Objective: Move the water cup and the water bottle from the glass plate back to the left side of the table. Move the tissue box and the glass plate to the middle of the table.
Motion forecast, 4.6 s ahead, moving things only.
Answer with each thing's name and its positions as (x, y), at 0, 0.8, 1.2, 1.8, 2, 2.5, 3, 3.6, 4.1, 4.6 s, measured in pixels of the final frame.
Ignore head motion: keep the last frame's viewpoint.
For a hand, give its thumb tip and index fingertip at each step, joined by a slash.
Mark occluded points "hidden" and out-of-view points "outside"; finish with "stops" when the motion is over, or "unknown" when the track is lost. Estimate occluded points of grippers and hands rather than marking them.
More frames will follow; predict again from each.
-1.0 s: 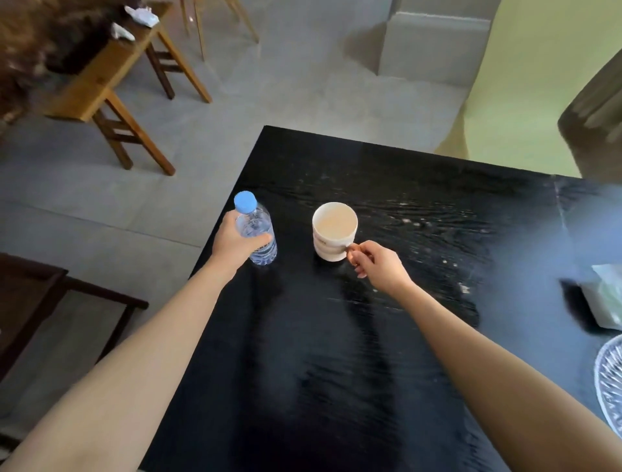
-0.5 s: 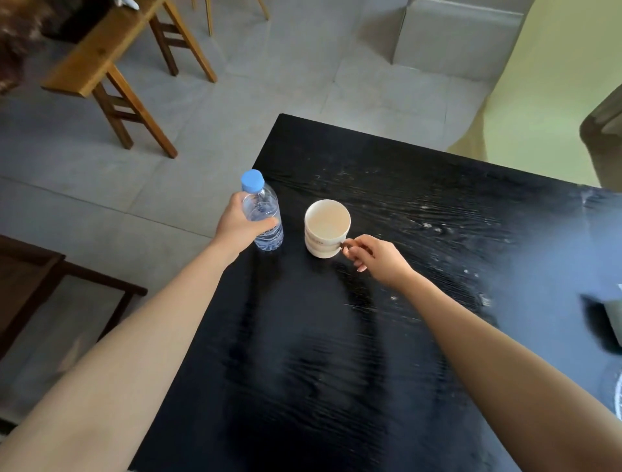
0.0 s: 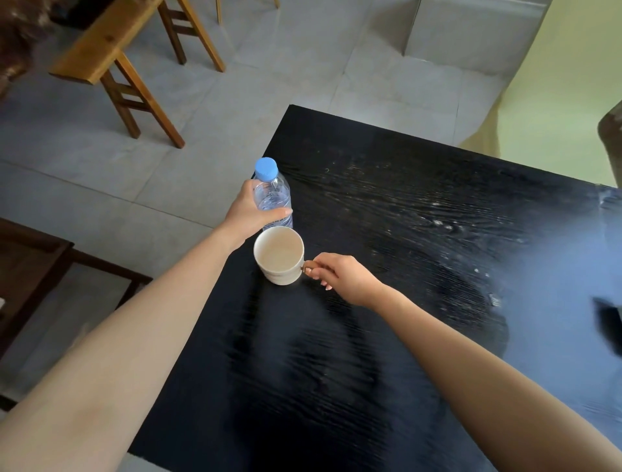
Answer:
white mug with brown handle: (280, 255) (264, 253) stops
soft tissue pack: outside outside outside outside outside outside outside (485, 245) (349, 278) (344, 296)
patterned glass plate: outside outside outside outside outside outside outside (555, 352) (447, 311) (457, 311)
left hand: (289, 211)/(265, 184) (261, 221)/(250, 231) (441, 277)/(428, 262) outside outside outside outside (494, 301)/(478, 278) (348, 337)/(340, 318) (358, 354)/(352, 337)
right hand: (313, 269)/(314, 276) (328, 274)/(331, 261) (485, 299)/(484, 305) outside outside outside outside outside (509, 341)/(506, 339) (506, 326)/(503, 309)

